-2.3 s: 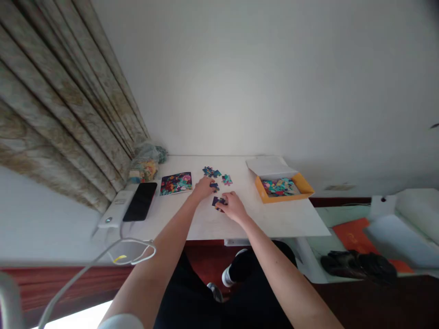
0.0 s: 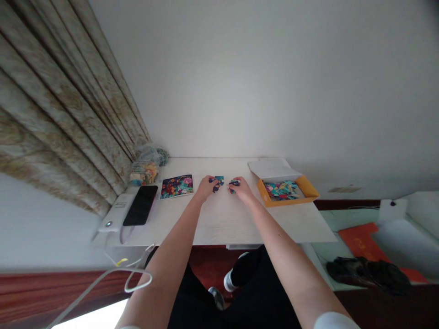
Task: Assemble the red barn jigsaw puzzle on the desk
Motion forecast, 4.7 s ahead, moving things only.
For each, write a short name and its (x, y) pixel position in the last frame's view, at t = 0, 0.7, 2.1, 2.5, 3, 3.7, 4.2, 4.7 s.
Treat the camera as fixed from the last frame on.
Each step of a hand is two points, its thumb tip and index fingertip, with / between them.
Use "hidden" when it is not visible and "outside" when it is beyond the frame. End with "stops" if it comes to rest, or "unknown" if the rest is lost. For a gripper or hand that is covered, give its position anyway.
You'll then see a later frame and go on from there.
orange puzzle box: (287, 191) (287, 191) (286, 191) (284, 193) (285, 197) (279, 189) (273, 169) (274, 163)
dark multicolored puzzle pieces: (224, 185) (246, 199) (294, 190) (292, 192) hidden hidden hidden hidden
left hand: (218, 181)/(216, 180) (236, 202)/(237, 195) unknown
right hand: (227, 185)/(231, 180) (247, 196)/(248, 192) (310, 194)/(315, 191) (318, 199)/(317, 195) (288, 209)/(295, 205) (263, 205)/(268, 193) (255, 178)/(261, 169) (252, 170)/(261, 161)

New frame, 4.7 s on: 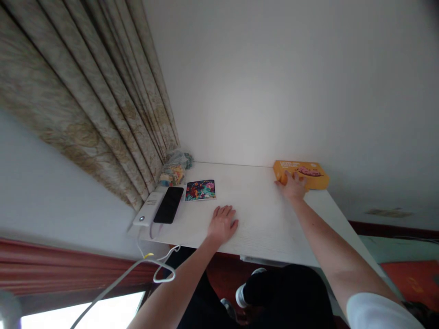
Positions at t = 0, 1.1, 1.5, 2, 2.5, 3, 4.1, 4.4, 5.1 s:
puzzle reference picture cards: (200, 190) (201, 189) (204, 187) (207, 186) (222, 182) (233, 199) (242, 215) (245, 216) (240, 212)
left hand: (235, 221)/(237, 213) (207, 198)/(206, 186) (206, 199)/(209, 188) (208, 196)/(210, 186) (213, 186)/(217, 181) (224, 199)/(220, 200) (237, 210)/(234, 210) (240, 214)/(235, 210) (239, 216)/(236, 206)
right hand: (277, 180)/(287, 171) (276, 217)/(276, 212) (276, 217)/(276, 212) (277, 216)/(277, 212) (277, 217)/(277, 212) (275, 218)/(273, 214) (237, 217)/(234, 210) (239, 217)/(235, 210) (241, 217)/(237, 205)

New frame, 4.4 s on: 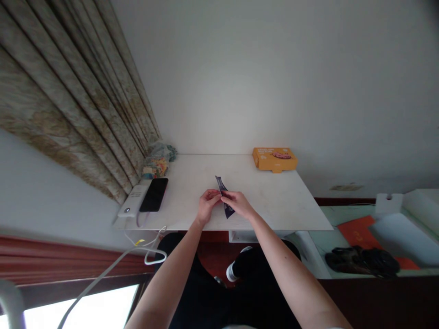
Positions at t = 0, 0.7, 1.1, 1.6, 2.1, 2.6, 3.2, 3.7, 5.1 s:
puzzle reference picture cards: (225, 196) (222, 194) (224, 187) (225, 184) (229, 190) (230, 189) (235, 202) (235, 202) (237, 205)
left hand: (221, 195)/(217, 193) (220, 198)/(218, 190) (205, 189)/(202, 184) (201, 183)/(201, 180) (221, 196)/(228, 195) (218, 195)/(225, 196) (234, 207)/(234, 207) (238, 199)/(232, 202) (237, 208)/(236, 198)
right hand: (220, 198)/(217, 193) (222, 199)/(218, 189) (250, 187)/(251, 179) (251, 192)/(257, 187) (257, 187)/(248, 195) (248, 198)/(248, 193) (243, 188)/(236, 199) (232, 193)/(234, 201) (235, 184)/(240, 174)

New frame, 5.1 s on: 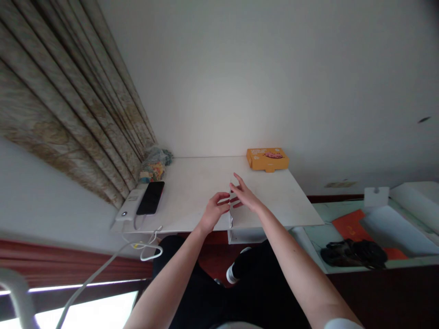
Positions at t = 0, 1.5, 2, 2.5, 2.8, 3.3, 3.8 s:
puzzle reference picture cards: (230, 205) (226, 201) (227, 195) (217, 194) (220, 196) (205, 195) (190, 194)
left hand: (230, 207)/(229, 197) (231, 196)/(225, 189) (211, 189)/(210, 189) (211, 190)/(210, 184) (212, 193)/(205, 187) (198, 195)/(195, 193) (194, 205)/(193, 198)
right hand: (228, 184)/(233, 174) (229, 188)/(233, 188) (252, 179)/(251, 181) (231, 198)/(225, 195) (229, 201)/(228, 198) (216, 202)/(217, 199) (201, 194)/(202, 187)

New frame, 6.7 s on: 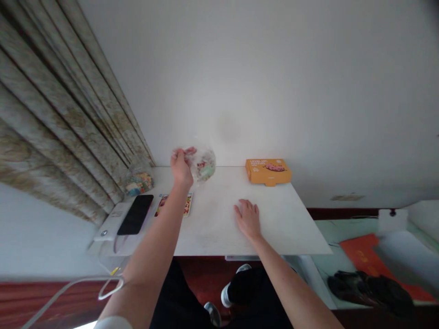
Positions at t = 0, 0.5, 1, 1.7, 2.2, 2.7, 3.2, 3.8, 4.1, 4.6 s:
clear plastic bag: (201, 164) (226, 213) (227, 222) (219, 219) (221, 216) (224, 219) (222, 216) (226, 218) (232, 215) (240, 214)
teal-backed barn puzzle pieces: (205, 167) (224, 219) (228, 224) (221, 221) (223, 217) (228, 217) (226, 213) (230, 213) (233, 212) (235, 210)
left hand: (180, 147)/(182, 153) (215, 192)/(218, 196) (225, 220)/(215, 201) (210, 225)/(209, 208) (213, 231)/(210, 219) (212, 220)/(208, 215) (210, 202)/(210, 194) (212, 210)/(211, 203) (217, 213)/(217, 207) (227, 215)/(227, 210)
right hand: (237, 206)/(238, 202) (239, 208)/(239, 206) (239, 207)/(243, 217) (235, 218)/(239, 221) (243, 216)/(246, 210) (248, 211)/(247, 205) (244, 202)/(241, 199) (249, 207)/(245, 203) (254, 205)/(250, 201) (258, 197)/(257, 193)

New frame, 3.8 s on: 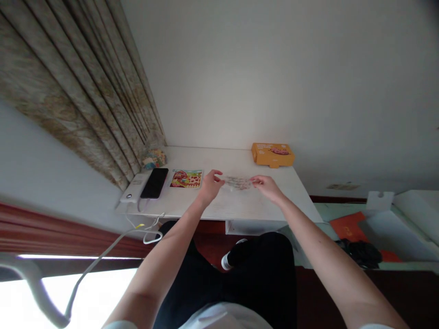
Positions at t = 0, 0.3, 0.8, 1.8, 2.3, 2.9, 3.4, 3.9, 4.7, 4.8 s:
clear plastic bag: (238, 183) (243, 181) (250, 179) (258, 188) (253, 183) (255, 176) (277, 165) (242, 170) (186, 136) (181, 133)
left hand: (223, 181)/(222, 175) (228, 184)/(228, 178) (237, 184)/(236, 180) (252, 205)/(253, 196) (231, 197)/(235, 183) (230, 199)/(235, 183) (231, 198)/(238, 188) (239, 179)/(238, 176) unknown
right hand: (255, 182)/(251, 179) (259, 180)/(255, 177) (263, 173)/(262, 171) (265, 179)/(266, 185) (263, 170)/(261, 176) (261, 157)/(262, 164) (285, 146)/(284, 152) (262, 173)/(258, 173) (260, 183)/(261, 184) (258, 183)/(261, 184)

